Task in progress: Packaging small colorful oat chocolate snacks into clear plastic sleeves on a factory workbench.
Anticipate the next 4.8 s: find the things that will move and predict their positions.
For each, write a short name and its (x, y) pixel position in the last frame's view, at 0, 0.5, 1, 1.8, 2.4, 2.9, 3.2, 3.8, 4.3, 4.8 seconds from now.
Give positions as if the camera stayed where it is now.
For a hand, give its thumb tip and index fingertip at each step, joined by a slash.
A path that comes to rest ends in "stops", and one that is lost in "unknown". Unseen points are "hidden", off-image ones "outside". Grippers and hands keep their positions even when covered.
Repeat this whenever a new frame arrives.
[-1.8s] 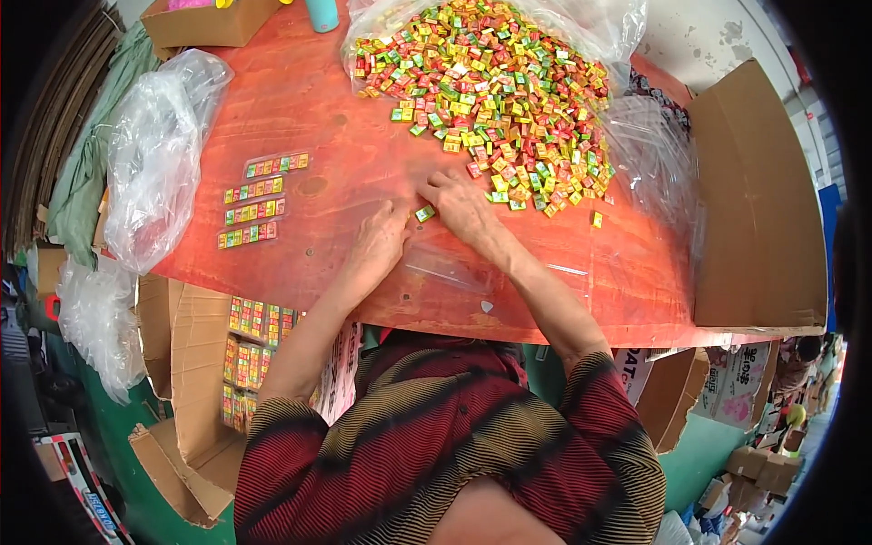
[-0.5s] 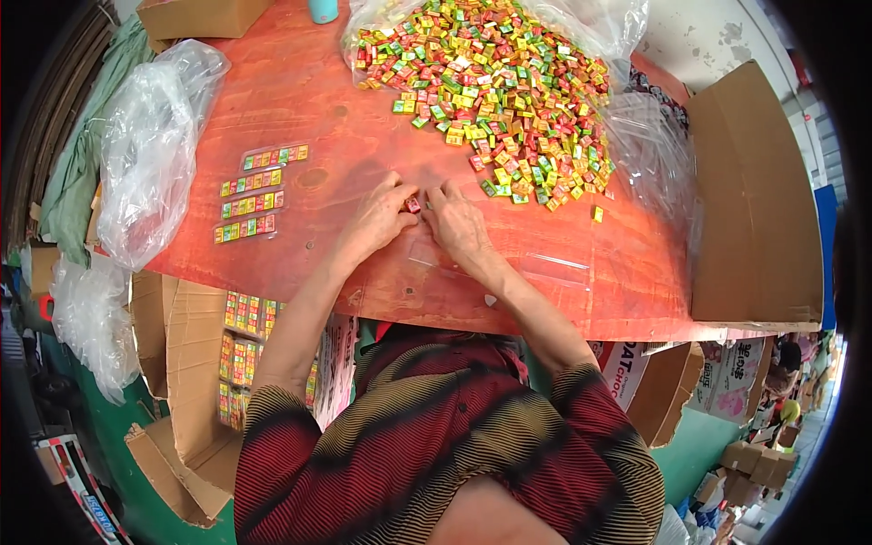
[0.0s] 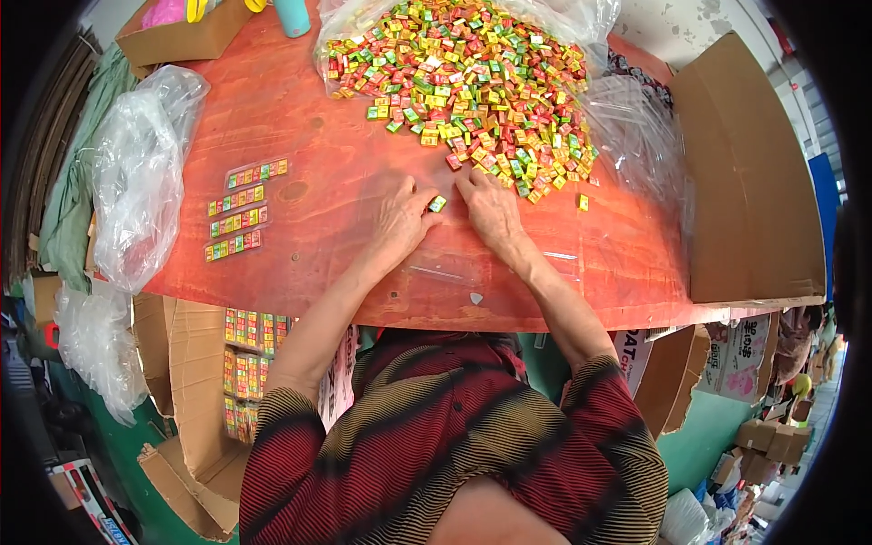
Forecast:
row of colorful wrapped snacks: (433, 204) (441, 207) (450, 207) (469, 211) (464, 214) (474, 213) (474, 212) (469, 217) (463, 212) (439, 250)
left hand: (442, 222)/(437, 194) (446, 224)/(445, 200) (459, 223)/(455, 191) (474, 225)/(467, 199) (464, 230)/(463, 206) (467, 227)/(466, 206) (467, 227)/(466, 205) (461, 231)/(462, 205) (447, 221)/(457, 201) (423, 259)/(427, 236)
right hand: (472, 198)/(469, 188) (469, 178)/(468, 172) (492, 210)/(493, 198) (506, 202)/(506, 198) (504, 212)/(503, 201) (501, 221)/(512, 208) (505, 231)/(515, 215) (482, 232)/(478, 205) (480, 228)/(475, 204) (461, 259)/(454, 232)

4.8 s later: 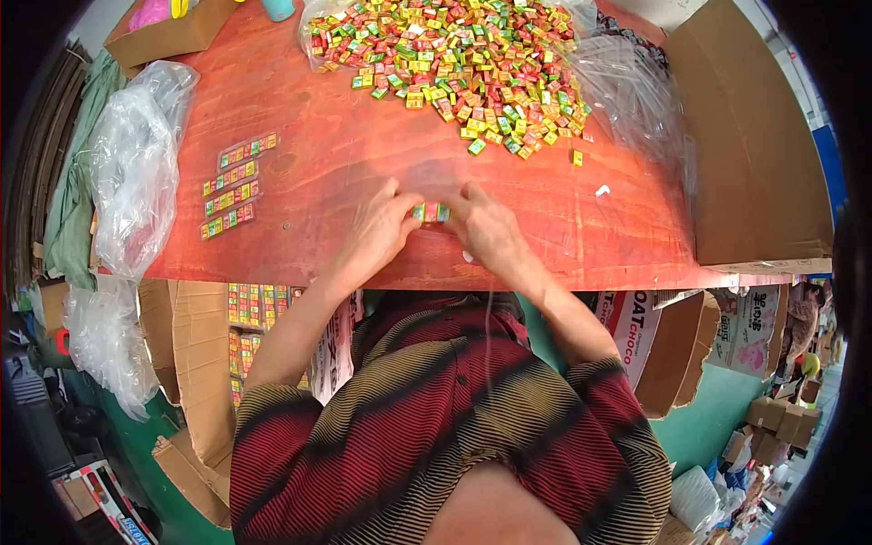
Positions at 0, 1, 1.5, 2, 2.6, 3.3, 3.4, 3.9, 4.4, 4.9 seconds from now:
clear plastic snack sleeve: (429, 222) (386, 208) (313, 205) (305, 203) stops
row of colorful wrapped snacks: (432, 213) (386, 208) (313, 206) (305, 203) stops
row of colorful wrapped snacks: hidden hidden hidden hidden (425, 159) (427, 163) (430, 163) (453, 157) (462, 175) (471, 178)
left hand: (416, 223)/(419, 200) (430, 260)/(419, 202) (352, 226)/(333, 186) (445, 132)/(448, 96) (424, 172)/(418, 135) (426, 178)/(436, 147) (429, 176)/(439, 149) (453, 176)/(455, 149) (466, 192)/(467, 163) (466, 193)/(467, 163)
right hand: (456, 222)/(447, 195) (422, 274)/(433, 221) (486, 246)/(499, 214) (465, 145)/(468, 119) (488, 164)/(480, 148) (464, 181)/(459, 154) (466, 180)/(463, 154) (469, 170)/(468, 148) (504, 177)/(508, 156) (498, 179)/(506, 160)

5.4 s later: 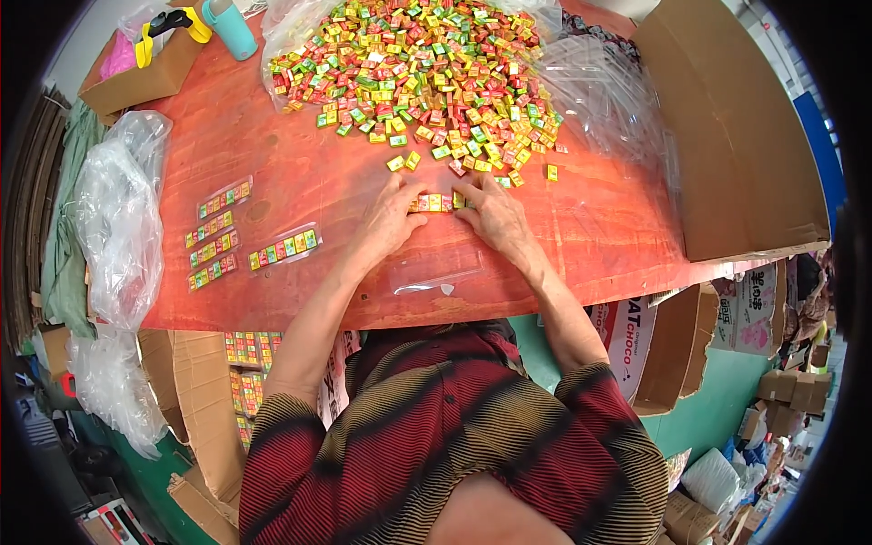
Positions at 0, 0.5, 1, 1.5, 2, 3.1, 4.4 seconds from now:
clear plastic snack sleeve: (436, 272) (436, 272) (436, 272) (436, 272) (436, 272) (436, 271) (312, 284)
row of colorful wrapped snacks: (436, 203) (435, 204) (425, 203) (438, 203) (441, 203) (438, 269) (325, 277)
left hand: (425, 222)/(428, 190) (416, 219)/(415, 194) (402, 222)/(397, 197) (425, 226)/(426, 189) (428, 220)/(430, 192) (440, 312)/(417, 268) (367, 283)/(329, 242)
right hand: (467, 214)/(465, 186) (503, 192)/(507, 180) (412, 212)/(420, 195) (466, 222)/(467, 186) (470, 222)/(470, 195) (455, 310)/(465, 262) (369, 293)/(361, 247)

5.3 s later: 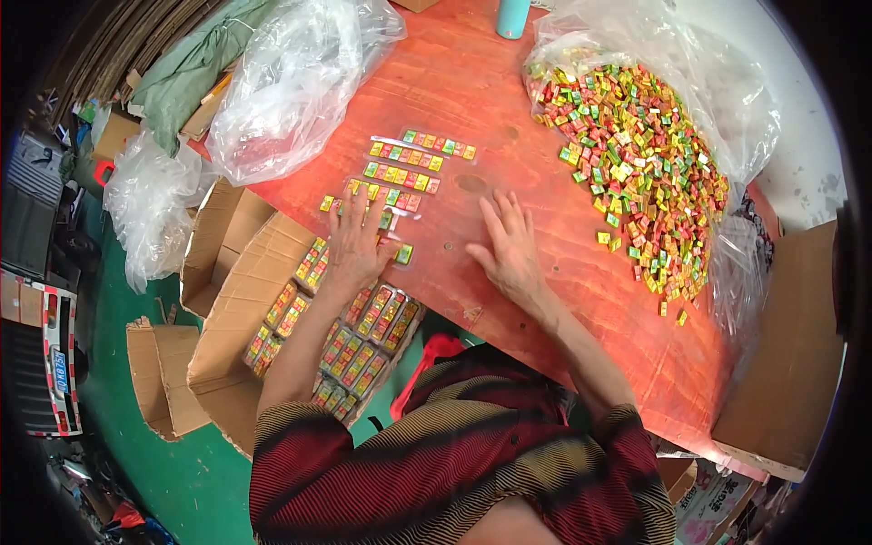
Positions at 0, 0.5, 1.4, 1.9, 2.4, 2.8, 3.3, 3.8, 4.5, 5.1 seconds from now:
filled clear snack sleeve: (439, 143) (445, 127) (455, 58) (464, 54) stops
filled clear snack sleeve: (406, 155) (414, 139) (431, 65) (439, 61) stops
filled clear snack sleeve: (401, 176) (407, 158) (425, 78) (431, 73) stops
filled clear snack sleeve: (386, 196) (396, 176) (418, 89) stops
clear plastic snack sleeve: (358, 213) (372, 193) (400, 104) (402, 99) (415, 100) stops
clear plastic snack sleeve: (373, 245) (387, 224) (412, 125) (406, 115) (424, 115) stops
row of colorful wrapped snacks: (358, 213) (372, 194) (395, 110) (391, 101) hidden hidden hidden hidden hidden hidden
row of colorful wrapped snacks: (373, 245) (387, 227) (404, 134) (394, 116) hidden hidden hidden hidden hidden hidden
empty clear plastic sleeve: hidden hidden hidden hidden hidden hidden (704, 283) (690, 319) (656, 342) (627, 337)
empty clear plastic sleeve: hidden hidden hidden hidden hidden hidden hidden (702, 342) (702, 342) (686, 332)
left hand: (404, 246)/(384, 202) (419, 217)/(401, 178) (416, 118)/(411, 93) (384, 95)/(380, 79) (558, 279)/(578, 263) (561, 305)/(577, 283) (558, 296)/(570, 278) (566, 299)/(579, 280) (564, 303)/(572, 293) (567, 312)/(569, 300)
right hand: (472, 250)/(486, 201) (424, 191)/(437, 149) (435, 101)/(440, 69) (587, 301)/(600, 274) (619, 342)/(627, 334) (646, 295)/(653, 285) (698, 296)/(701, 294) (679, 333)/(681, 330) (617, 368)/(623, 357) (680, 343)/(685, 342)

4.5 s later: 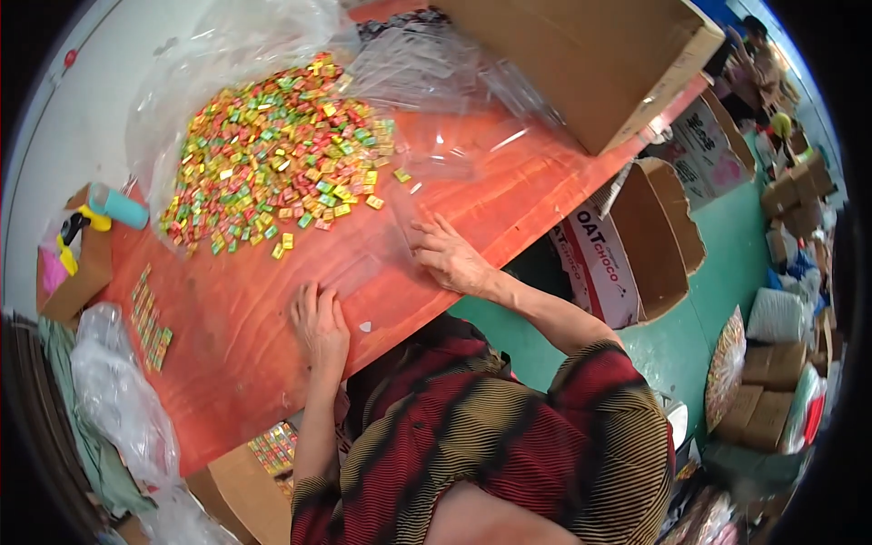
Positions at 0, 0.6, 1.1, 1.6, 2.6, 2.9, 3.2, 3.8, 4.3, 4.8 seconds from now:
empty clear plastic sleeve: (352, 277) (348, 285) (333, 295) (336, 294) (316, 318) stops
empty clear plastic sleeve: (409, 225) (384, 261) (384, 261) (384, 261) (384, 261) (385, 263) (384, 271) (402, 275) stops
empty clear plastic sleeve: (443, 169) (433, 171) (432, 204) (424, 209) hidden hidden hidden hidden hidden hidden
left hand: (337, 306)/(331, 295) (342, 309)/(333, 303) (332, 318)/(325, 314) (335, 317)/(325, 312) (375, 299)/(361, 277) (411, 280)/(396, 255) (415, 283)/(394, 255) (407, 240)/(392, 220) (380, 205)/(369, 185) (359, 206)/(353, 185)
right hand: (432, 269)/(417, 264) (449, 178)/(452, 171) (454, 210)/(459, 205) (467, 164)/(472, 161) (360, 186)/(369, 158) (364, 180)/(368, 153) (377, 176)/(376, 143) (395, 166)/(391, 156) (375, 169)/(371, 150) (372, 173)/(380, 144)

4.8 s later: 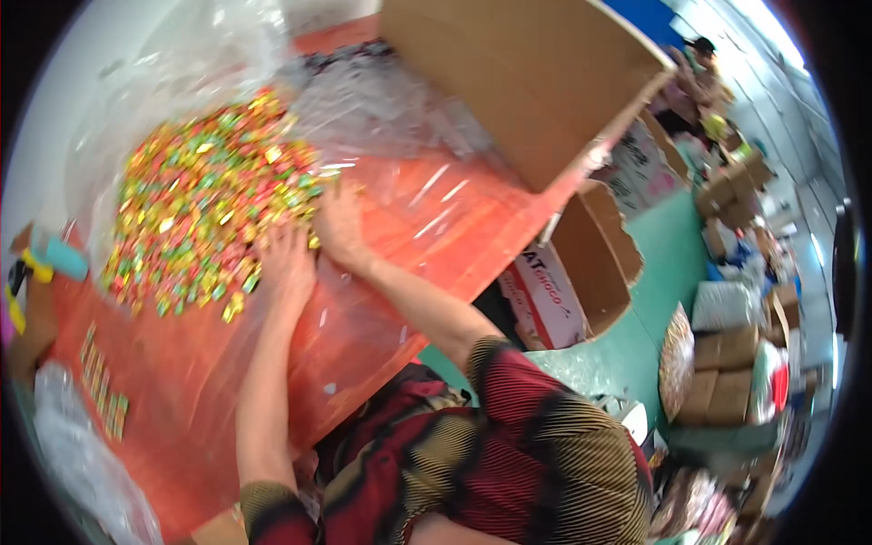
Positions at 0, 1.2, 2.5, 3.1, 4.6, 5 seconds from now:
empty clear plastic sleeve: (280, 375) (280, 375) (281, 364) (286, 369) (293, 392) (293, 392)
left hand: (310, 251)/(302, 228) (251, 277)/(238, 256) (285, 386)/(276, 374) (290, 383)/(283, 369) (241, 342)/(222, 328) (251, 333)/(242, 327)
right hand: (320, 214)/(329, 183) (330, 224)/(321, 211) (388, 164)/(385, 156) (379, 307)/(369, 294) (313, 282)/(306, 269) (261, 318)/(247, 309)

